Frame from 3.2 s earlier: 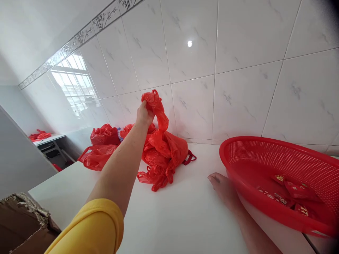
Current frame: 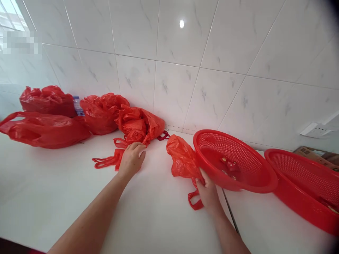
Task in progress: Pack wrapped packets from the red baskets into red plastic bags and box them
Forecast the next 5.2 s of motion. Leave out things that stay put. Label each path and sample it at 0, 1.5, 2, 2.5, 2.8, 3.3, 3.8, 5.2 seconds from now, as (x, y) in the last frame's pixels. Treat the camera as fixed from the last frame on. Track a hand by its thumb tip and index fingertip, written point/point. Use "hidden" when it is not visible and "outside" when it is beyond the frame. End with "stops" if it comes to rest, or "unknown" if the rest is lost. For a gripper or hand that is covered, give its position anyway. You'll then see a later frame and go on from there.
red plastic bag: (184, 160) (179, 173) (175, 185) (172, 198) (176, 195) (176, 191) (169, 190) (184, 184)
red plastic basket: (233, 162) (233, 162) (233, 162) (233, 162) (233, 162) (230, 159) (264, 189) outside
bunch of red wrapped packets: (230, 167) (230, 167) (230, 167) (230, 167) (230, 167) (230, 167) (230, 167) (270, 199)
left hand: (145, 154)/(148, 150) (152, 152)/(153, 157) (118, 161)/(119, 160) (163, 179)/(156, 176) (167, 191)/(171, 192) (151, 169)/(150, 159) (152, 148)/(151, 142) (144, 150)/(155, 144)
right hand: (197, 178)/(196, 166) (209, 190)/(208, 175) unknown

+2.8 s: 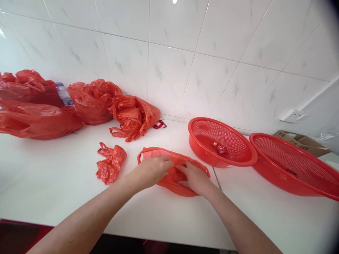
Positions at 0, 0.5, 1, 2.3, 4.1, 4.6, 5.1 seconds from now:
red plastic bag: (174, 174) (173, 170) (167, 169) (181, 163) (175, 170) (172, 168) (177, 166)
red plastic basket: (221, 143) (220, 141) (246, 163) (279, 197) stops
bunch of red wrapped packets: (220, 148) (220, 148) (220, 148) (250, 169) (172, 161) stops
left hand: (166, 170)/(169, 171) (150, 153)/(148, 145) (151, 133)/(149, 128) (143, 135)/(152, 130) (142, 136)/(153, 132) (139, 133)/(150, 129) (171, 122)/(174, 110)
right hand: (180, 179)/(176, 165) (218, 163)/(216, 152) (226, 200)/(221, 184) (250, 175)/(249, 171) unknown

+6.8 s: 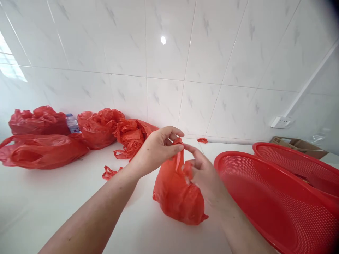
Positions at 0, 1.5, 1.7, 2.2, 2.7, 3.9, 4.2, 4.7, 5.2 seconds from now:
red plastic bag: (178, 192) (172, 189) (172, 190) (173, 184) (170, 187) (67, 178) stops
red plastic bag: (111, 174) (111, 174) (111, 174) (111, 174) (111, 174) (111, 174) (135, 188) (181, 170) (180, 165)
left hand: (184, 147)/(185, 138) (170, 158)/(166, 163) (173, 163)/(169, 167) (159, 181)/(158, 186) (157, 182)/(157, 174) (97, 174)/(86, 163) (131, 187)/(128, 174) (171, 172)/(177, 167) (153, 165)/(155, 164)
right hand: (181, 165)/(180, 149) (177, 173)/(172, 160) (180, 165)/(176, 159) (187, 159)/(185, 155) (189, 164)/(186, 165) (178, 173)/(176, 173) (180, 171)/(178, 172) (185, 169)/(185, 169) (205, 161)/(208, 163)

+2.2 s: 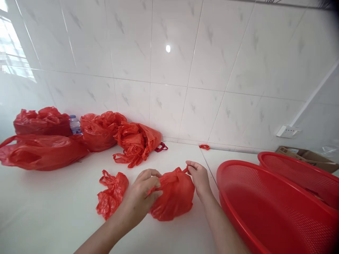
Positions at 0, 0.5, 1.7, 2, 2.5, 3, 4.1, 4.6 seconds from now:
red plastic bag: (173, 195) (170, 198) (63, 183) (67, 184) stops
red plastic bag: (112, 194) (112, 194) (112, 194) (127, 199) (181, 180) (181, 174) (175, 184) (181, 177)
left hand: (157, 191)/(156, 196) (155, 191)/(156, 183) (93, 179)/(84, 167) (128, 194)/(126, 180) (171, 181)/(177, 175) (153, 172)/(154, 171) (168, 174)/(168, 173) (152, 170)/(151, 162)
right hand: (188, 167)/(186, 163) (190, 172)/(187, 173) (178, 182)/(176, 182) (181, 179)/(178, 180) (186, 177)/(185, 177) (207, 170)/(211, 172) (189, 178)/(188, 175) (205, 169)/(204, 170)

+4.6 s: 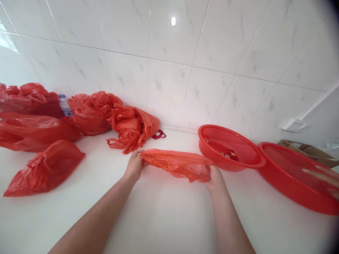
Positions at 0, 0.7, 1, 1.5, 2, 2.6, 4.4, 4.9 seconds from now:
red plastic bag: (177, 165) (176, 167) (172, 165) (178, 170) (178, 176) (176, 173) (173, 181) (175, 183)
bunch of red wrapped packets: (229, 155) (229, 155) (229, 155) (229, 155) (229, 155) (229, 155) (229, 155) (229, 168)
left hand: (147, 157)/(147, 148) (157, 155)/(155, 161) (159, 155)/(157, 159) (172, 169)/(177, 170) (164, 185)/(173, 170) (160, 163)/(158, 150) (149, 155)/(145, 152) (151, 156)/(147, 153)
right hand: (204, 158)/(202, 159) (202, 161)/(211, 151) (179, 165)/(177, 165) (183, 179)/(185, 163) (184, 174)/(179, 171) (183, 170)/(180, 161) unknown

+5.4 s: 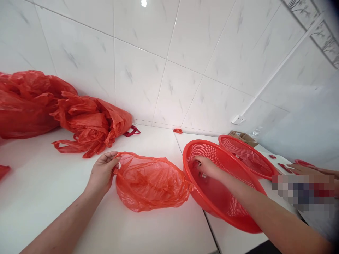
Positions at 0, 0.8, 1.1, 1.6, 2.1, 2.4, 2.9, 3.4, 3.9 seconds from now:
red plastic bag: (153, 182) (155, 186) (153, 184) (153, 183) (161, 171) (145, 200) (141, 201) (142, 196) (144, 198)
bunch of red wrapped packets: (199, 167) (151, 183) (151, 183) hidden hidden hidden hidden hidden hidden
left hand: (124, 157)/(118, 154) (124, 156)/(119, 154) (123, 156)/(118, 154) (131, 138)/(127, 129) (121, 118)/(138, 101) (147, 135)/(164, 113) (143, 169)/(152, 160) (137, 162)/(137, 168) (143, 173)/(144, 173)
right hand: (199, 168)/(193, 165) (169, 172)/(162, 162) (188, 202)/(175, 194) (196, 164)/(190, 169) (212, 120)/(194, 124) (156, 145)/(157, 138) (142, 158)/(143, 162) (154, 156)/(143, 162) (150, 169)/(143, 164)

